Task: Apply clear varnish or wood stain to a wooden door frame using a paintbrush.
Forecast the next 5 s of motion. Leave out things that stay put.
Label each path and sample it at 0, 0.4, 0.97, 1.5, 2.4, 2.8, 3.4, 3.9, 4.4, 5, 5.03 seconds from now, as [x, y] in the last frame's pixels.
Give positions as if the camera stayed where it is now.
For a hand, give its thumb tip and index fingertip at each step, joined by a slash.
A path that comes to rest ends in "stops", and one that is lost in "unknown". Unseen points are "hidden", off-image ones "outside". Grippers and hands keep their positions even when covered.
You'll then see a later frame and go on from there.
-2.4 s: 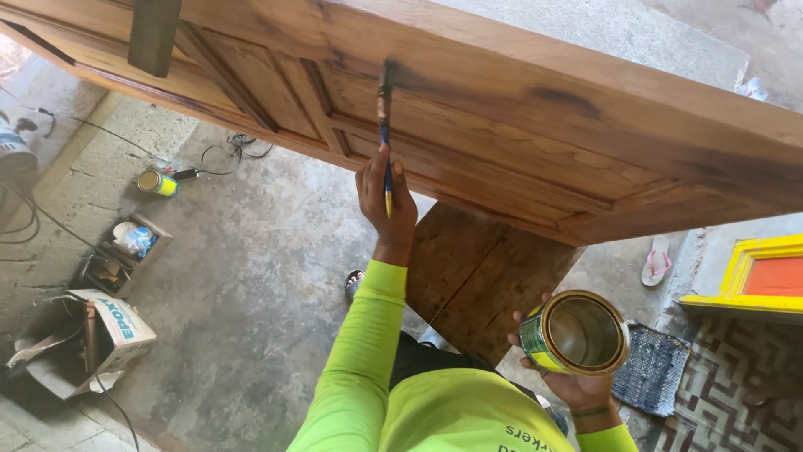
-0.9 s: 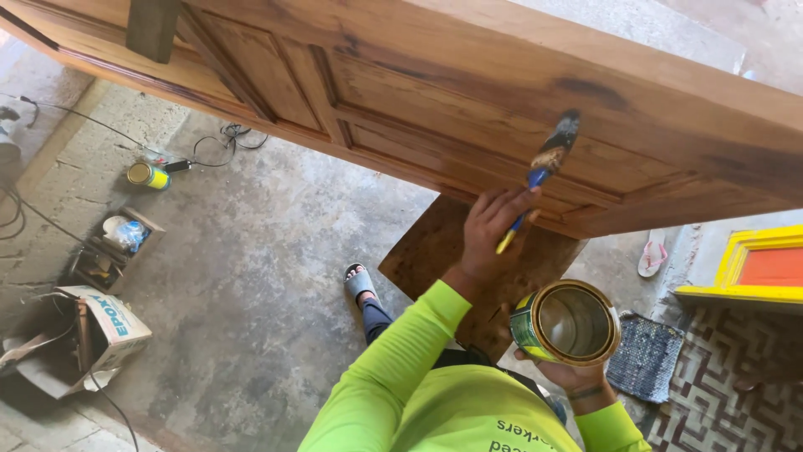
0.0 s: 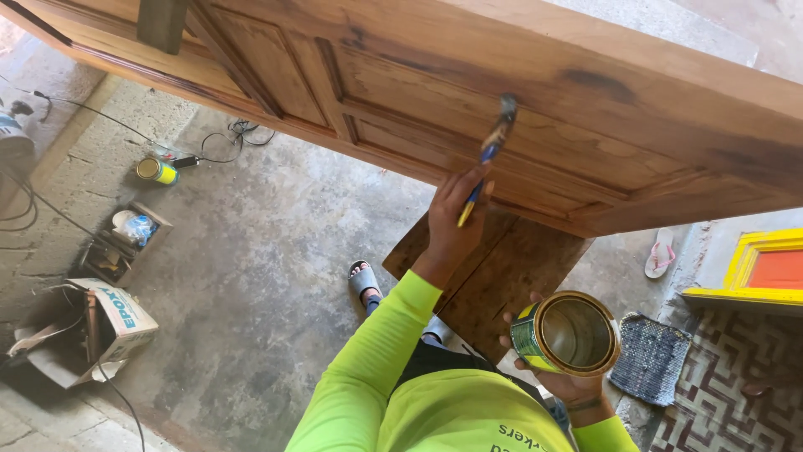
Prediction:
blue and yellow handled paintbrush: [489, 153] [446, 174] [485, 137] [455, 134] [459, 143] [317, 113] [340, 109] [415, 119] [513, 154] [480, 111] [494, 116]
open yellow-green varnish can: [567, 334] [563, 333] [563, 332] [550, 326] [552, 329] [546, 327] [544, 324] [561, 326] [563, 330] [586, 350] [587, 349]
left hand: [489, 186]/[487, 162] [450, 199]/[441, 178] [492, 175]/[482, 146] [445, 170]/[446, 143] [451, 179]/[449, 157] [336, 141]/[319, 121] [359, 137]/[337, 116] [428, 150]/[413, 125] [502, 190]/[505, 167] [496, 147]/[483, 121] [507, 154]/[495, 125]
right hand: [599, 326]/[533, 297] [596, 319]/[529, 297] [588, 321]/[526, 297] [577, 316]/[515, 294] [580, 320]/[516, 296] [569, 316]/[510, 294] [567, 316]/[510, 291] [589, 321]/[535, 292] [600, 322]/[534, 300] [619, 345]/[554, 312] [618, 345]/[554, 312]

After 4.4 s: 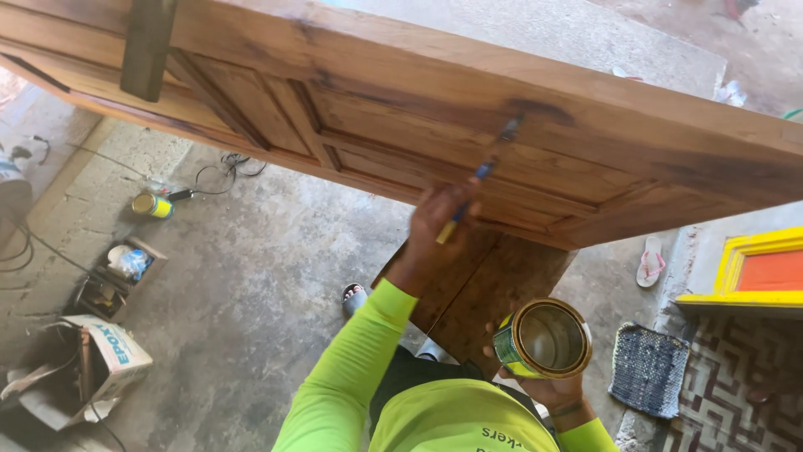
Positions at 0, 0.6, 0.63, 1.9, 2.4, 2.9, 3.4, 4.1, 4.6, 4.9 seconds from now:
blue and yellow handled paintbrush: [483, 172] [449, 134] [462, 138] [518, 211] [441, 158] [435, 104] [665, 183] [714, 197] [527, 173] [576, 269]
open yellow-green varnish can: [545, 339] [568, 359] [569, 358] [510, 347] [495, 349] [534, 341] [615, 333] [648, 337] [663, 336] [617, 315]
left hand: [475, 205]/[476, 184] [466, 167]/[451, 143] [477, 172]/[463, 146] [507, 239]/[515, 215] [427, 175]/[431, 153] [432, 125]/[429, 108] [654, 214]/[660, 191] [707, 228]/[717, 207] [523, 194]/[514, 176] [550, 295]/[547, 266]
right hand: [579, 330]/[516, 311] [599, 352]/[537, 322] [598, 352]/[537, 322] [539, 344]/[487, 308] [532, 349]/[478, 309] [559, 336]/[512, 305] [653, 327]/[589, 295] [684, 327]/[615, 299] [714, 330]/[624, 301] [655, 295]/[584, 271]

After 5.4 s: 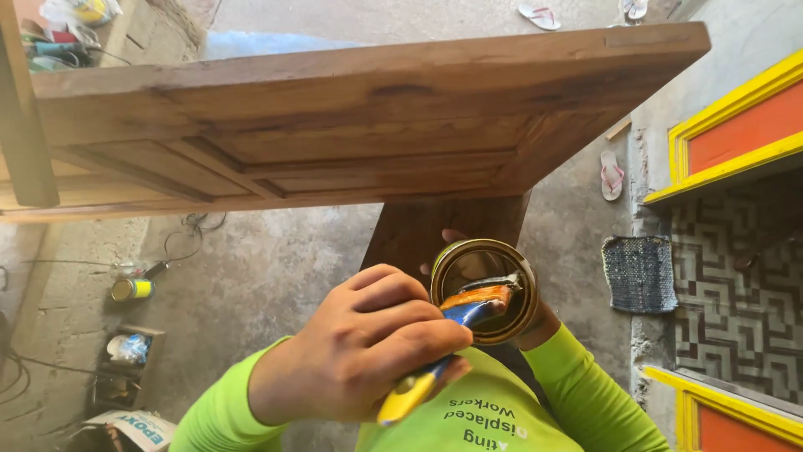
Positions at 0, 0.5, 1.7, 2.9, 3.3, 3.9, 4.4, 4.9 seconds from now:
blue and yellow handled paintbrush: [459, 319] [451, 358] [449, 352] [557, 238] [462, 222] [438, 214] [503, 146] [633, 124]
open yellow-green varnish can: [484, 291] [463, 317] [462, 327] [543, 249] [521, 228] [517, 200] [561, 220] [630, 245]
left hand: [462, 366]/[461, 341] [453, 382]/[453, 350] [441, 370]/[445, 346] [555, 242]/[549, 226] [409, 221]/[416, 215] [388, 218]/[395, 211] [494, 179]/[487, 159] [616, 162]/[631, 135]
right hand: [492, 248]/[446, 233] [472, 266]/[415, 258] [473, 271]/[420, 270] [567, 192]/[501, 203] [549, 187]/[495, 196] [555, 181]/[492, 185] [598, 196]/[532, 200] [671, 226]/[600, 217]

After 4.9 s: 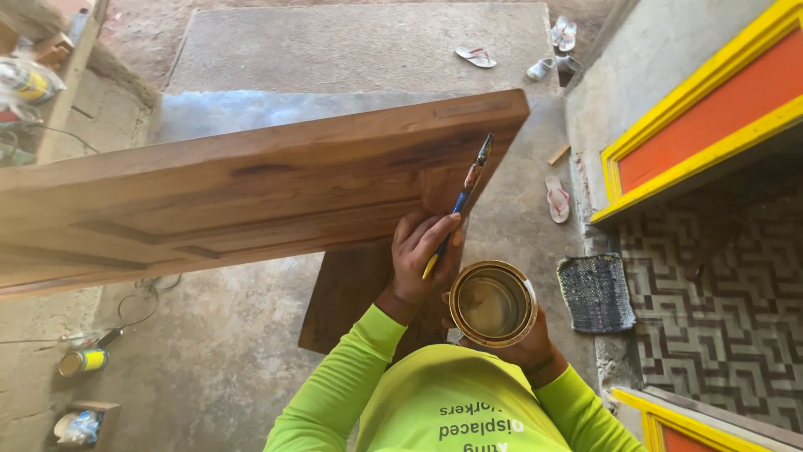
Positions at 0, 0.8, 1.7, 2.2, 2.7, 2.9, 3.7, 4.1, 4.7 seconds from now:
blue and yellow handled paintbrush: [462, 201] [466, 195] [463, 176] [362, 192] [418, 192] [341, 195] [319, 193] [457, 184] [533, 163]
open yellow-green varnish can: [493, 304] [556, 304] [575, 301] [557, 300] [525, 303] [499, 307] [480, 311] [511, 304] [571, 304]
left hand: [457, 234]/[457, 213] [472, 224]/[467, 208] [465, 204]/[463, 190] [380, 217]/[368, 207] [423, 219]/[416, 202] [351, 222]/[342, 209] [339, 213]/[323, 201] [461, 220]/[456, 200] [532, 196]/[537, 176]
right hand: [526, 284]/[467, 278] [587, 274]/[540, 276] [601, 268]/[540, 269] [590, 267]/[519, 269] [553, 274]/[485, 277] [529, 284]/[460, 282] [488, 273]/[438, 287] [525, 265]/[471, 276] [599, 267]/[527, 271]

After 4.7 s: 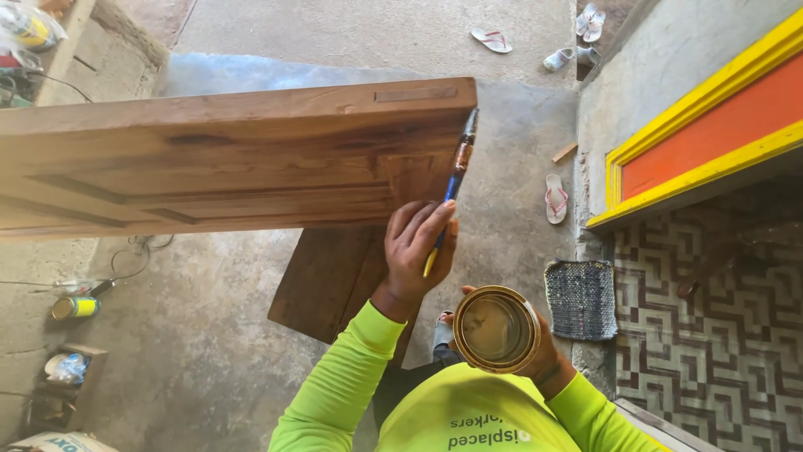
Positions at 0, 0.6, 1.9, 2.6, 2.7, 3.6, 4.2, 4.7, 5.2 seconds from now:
blue and yellow handled paintbrush: [453, 187] [423, 193] [395, 192] [483, 200] [467, 196] [424, 197] [446, 200] [417, 207] [486, 211]
open yellow-green varnish can: [496, 329] [540, 332] [541, 332] [549, 333] [548, 331] [543, 336] stops
left hand: [453, 220]/[452, 202] [436, 222]/[431, 209] [414, 222]/[406, 210] [487, 230]/[487, 213] [469, 226]/[467, 210] [445, 218]/[435, 204] [450, 229]/[447, 212] [434, 229]/[424, 216] [487, 239]/[488, 224]
right hand: [526, 295]/[461, 290] [578, 302]/[505, 293] [570, 298]/[505, 293] [564, 300]/[509, 295] [566, 298]/[508, 296] [563, 305]/[503, 299] [561, 301]/[498, 299] [560, 303]/[500, 301] [565, 304]/[506, 300]

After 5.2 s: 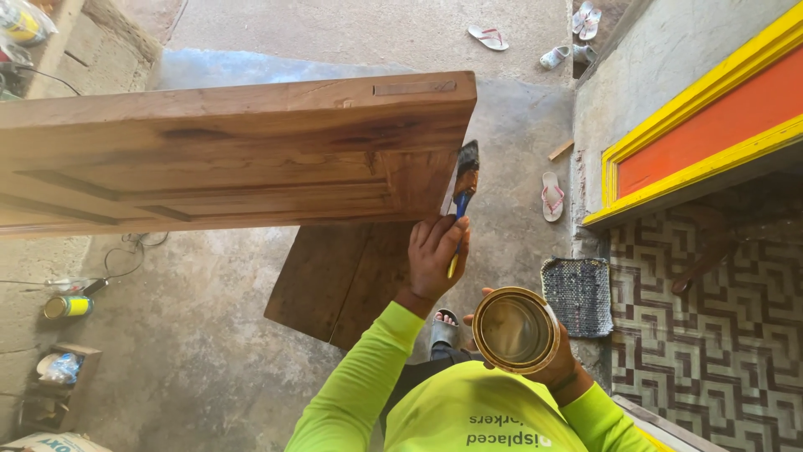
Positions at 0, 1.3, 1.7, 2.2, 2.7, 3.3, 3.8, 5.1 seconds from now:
blue and yellow handled paintbrush: [462, 205] [440, 201] [450, 203] [448, 200] [349, 195] [432, 173] [441, 163] [297, 194]
open yellow-green varnish can: [516, 329] [510, 328] [509, 328] [508, 327] [507, 321] [473, 312] [464, 310] [428, 307]
left hand: [463, 233]/[463, 217] [443, 225]/[439, 212] [460, 227]/[456, 216] [455, 226]/[451, 214] [371, 215]/[360, 207] [435, 203]/[430, 187] [442, 195]/[434, 178] [309, 218]/[296, 210]
right hand: [540, 296]/[484, 294] [546, 299]/[479, 291] [545, 298]/[479, 291] [537, 293]/[475, 291] [536, 295]/[472, 290] [496, 283]/[440, 284] [482, 276]/[431, 283] [436, 270]/[394, 286]

